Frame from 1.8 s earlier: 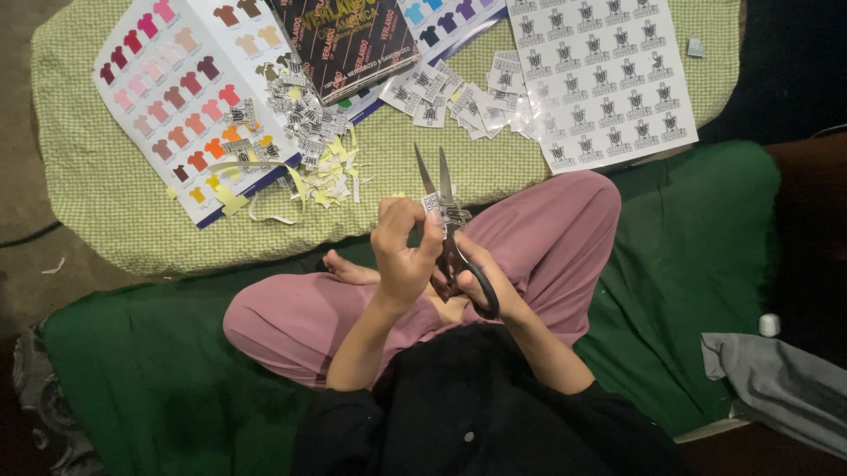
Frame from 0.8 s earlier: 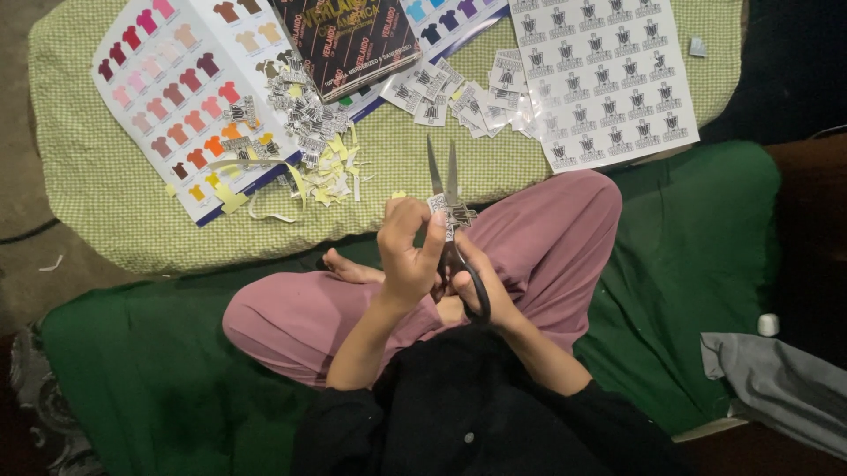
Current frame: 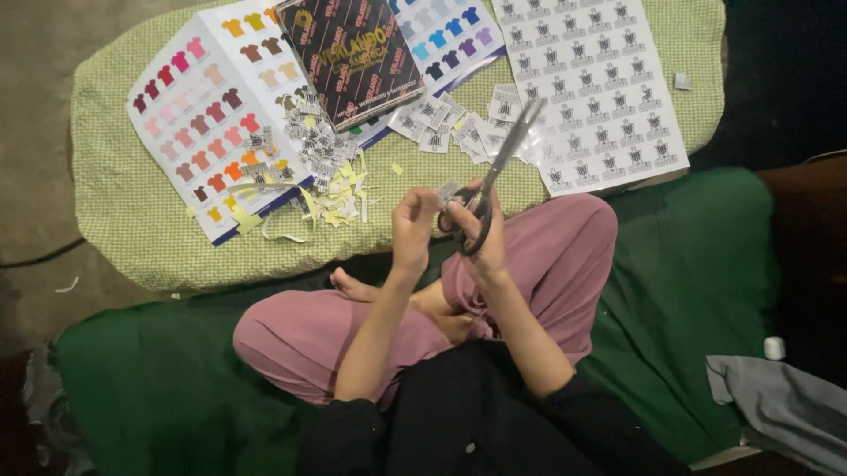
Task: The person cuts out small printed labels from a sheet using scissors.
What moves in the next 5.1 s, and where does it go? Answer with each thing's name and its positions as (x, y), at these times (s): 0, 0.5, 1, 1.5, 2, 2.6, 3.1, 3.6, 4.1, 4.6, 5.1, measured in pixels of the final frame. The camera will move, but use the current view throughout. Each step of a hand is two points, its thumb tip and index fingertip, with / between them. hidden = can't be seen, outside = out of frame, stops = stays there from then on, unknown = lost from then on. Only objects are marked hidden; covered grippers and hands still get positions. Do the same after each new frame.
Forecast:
black-handled scissors: (491, 178) (507, 176) (508, 181) (503, 183) (443, 237) (441, 240) (443, 237) (444, 238) (450, 240) stops
small printed label: (449, 196) (454, 208) (453, 201) (439, 198) (415, 206) (416, 213) (418, 214) (422, 215) (432, 224) (435, 228) (430, 230)
left hand: (433, 192)/(436, 206) (454, 209)/(442, 214) (455, 201)/(448, 210) (445, 200)/(435, 206) (419, 203)/(421, 215) (423, 210)/(427, 223) (425, 216)/(425, 225) (429, 214)/(428, 222) (441, 220)/(439, 231) (443, 223)/(441, 236) (437, 226)/(438, 240)
right hand: (448, 205)/(469, 187) (463, 203)/(485, 184) (464, 203)/(487, 186) (459, 211)/(479, 193) (434, 278)/(422, 241) (437, 274)/(424, 241) (435, 271)/(419, 239) (441, 276)/(428, 232) (445, 275)/(426, 220) (446, 273)/(423, 215) (451, 287)/(415, 237)

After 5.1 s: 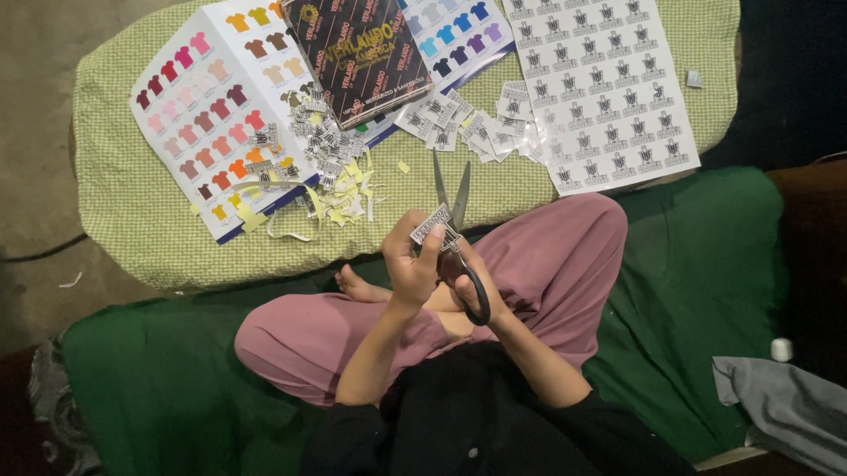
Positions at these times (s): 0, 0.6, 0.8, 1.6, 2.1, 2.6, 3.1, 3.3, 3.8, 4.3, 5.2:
left hand: (441, 223)/(442, 237) (433, 222)/(429, 231) (435, 223)/(428, 229) (437, 224)/(428, 225) (428, 218)/(421, 223) (427, 217)/(417, 232) (433, 220)/(432, 229) (440, 220)/(434, 226) (435, 221)/(428, 224) (430, 219)/(427, 230) (436, 223)/(434, 234)
right hand: (455, 285)/(419, 234) (468, 287)/(437, 266) (467, 288)/(438, 263) (470, 284)/(437, 260) (467, 289)/(438, 263) (469, 284)/(437, 261) (467, 282)/(427, 255) (472, 280)/(434, 257) (473, 288)/(438, 262) (465, 284)/(426, 261) (471, 291)/(427, 258)

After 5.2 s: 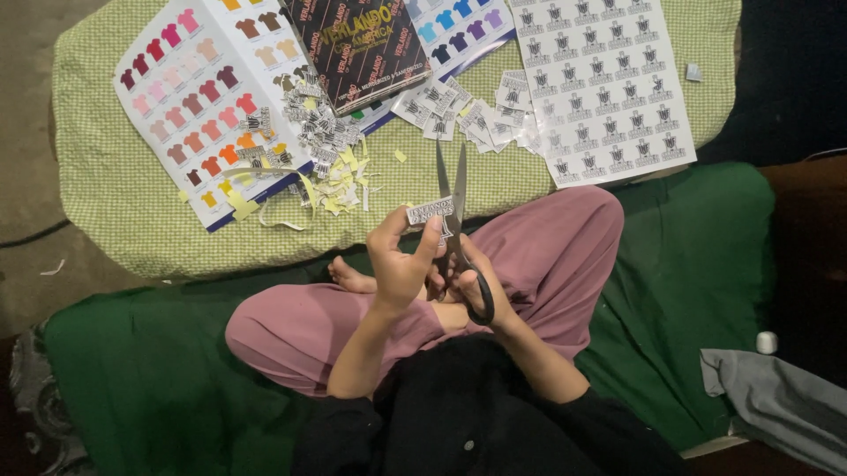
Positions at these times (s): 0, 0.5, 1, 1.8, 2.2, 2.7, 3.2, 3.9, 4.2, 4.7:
small printed label: (431, 216) (421, 203) (415, 206) (424, 206) (426, 206) (424, 209) (425, 206) (427, 194) stops
left hand: (434, 214)/(432, 225) (418, 201)/(413, 216) (436, 206)/(433, 224) (444, 208)/(436, 233) (444, 210)/(438, 230) (443, 210)/(437, 232) (445, 210)/(435, 226) (453, 213)/(438, 211) (446, 205)/(440, 210) (445, 202)/(440, 207)
right hand: (469, 284)/(423, 250) (466, 278)/(434, 259) (454, 282)/(428, 255) (482, 291)/(426, 243) (485, 296)/(431, 245) (478, 291)/(433, 252) (485, 292)/(439, 259) (474, 281)/(432, 250) (461, 270)/(433, 242) (458, 266)/(431, 242)

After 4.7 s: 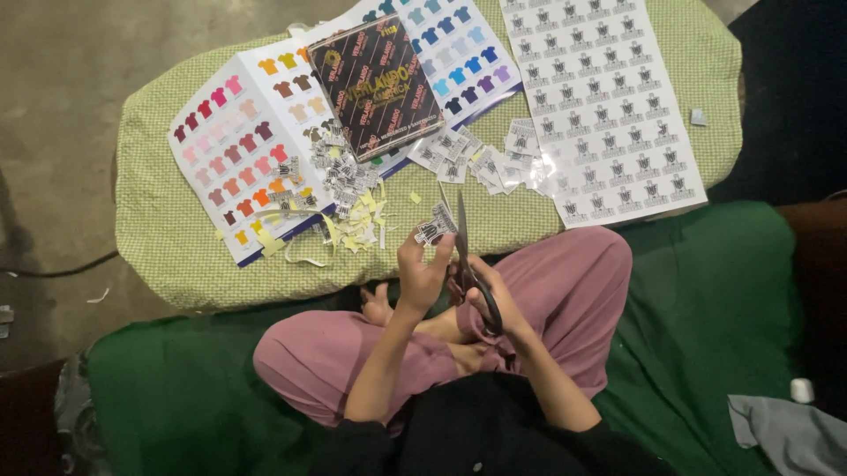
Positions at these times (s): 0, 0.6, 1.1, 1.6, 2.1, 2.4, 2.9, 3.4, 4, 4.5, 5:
left hand: (456, 234)/(452, 239) (448, 227)/(449, 233) (443, 225)/(450, 233) (438, 226)/(443, 230) (442, 227)/(445, 234) (446, 232)/(445, 242) (450, 241)/(441, 236) (445, 243)/(445, 246) (453, 246)/(446, 253) (451, 243)/(448, 260) (448, 243)/(449, 251)
right hand: (469, 294)/(445, 273) (468, 289)/(446, 269) (470, 286)/(451, 265) (472, 287)/(445, 272) (469, 298)/(432, 277) (482, 296)/(441, 255) (490, 296)/(450, 244) (489, 303)/(434, 264) (497, 306)/(437, 283) (491, 306)/(437, 284) (476, 306)/(435, 274)

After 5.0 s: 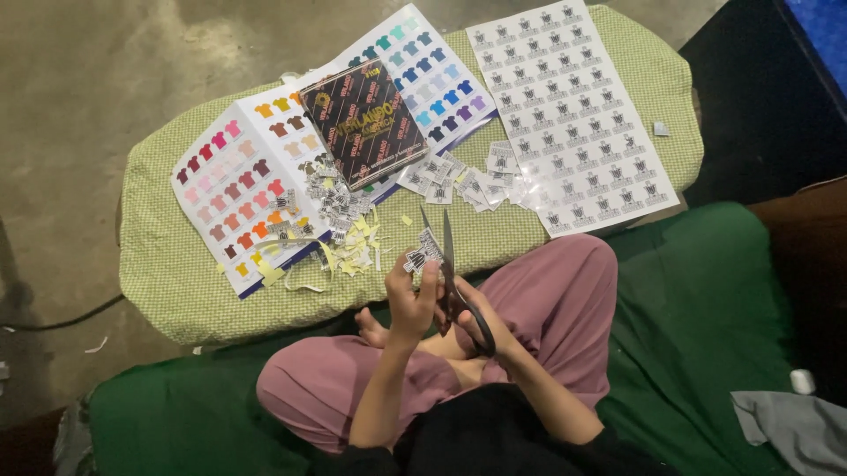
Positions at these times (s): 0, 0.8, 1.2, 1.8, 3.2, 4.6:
left hand: (434, 259)/(436, 267) (432, 260)/(443, 287) (432, 263)/(443, 284) (439, 263)/(444, 282) (436, 263)/(443, 288) outside
right hand: (464, 317)/(425, 291) (476, 326)/(430, 280) (480, 330)/(432, 287) (483, 324)/(432, 297) (478, 332)/(421, 301) (481, 311)/(443, 289)

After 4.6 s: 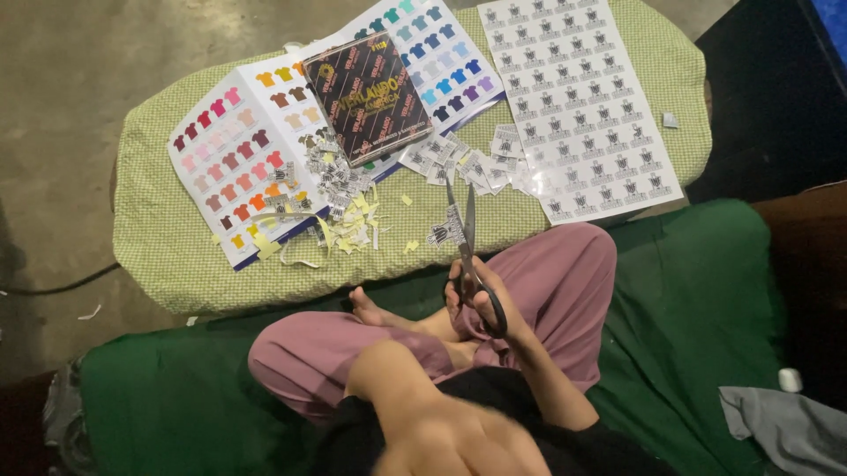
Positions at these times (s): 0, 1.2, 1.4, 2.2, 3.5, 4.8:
black-handled scissors: (467, 257) (481, 268) (481, 271) (478, 278) (480, 274) (478, 286)
small printed label: (447, 229) (458, 236) (458, 240) (454, 246) (458, 245) (451, 261)
left hand: (343, 461)/(432, 465) (466, 242)/(467, 246) (467, 246)/(464, 260) (463, 248)/(459, 271) (469, 249)/(463, 270) (462, 265)/(449, 284)
right hand: (488, 297)/(450, 273) (511, 310)/(448, 278) (512, 319)/(445, 281) (515, 326)/(458, 289) (509, 327)/(444, 278) (513, 342)/(462, 310)

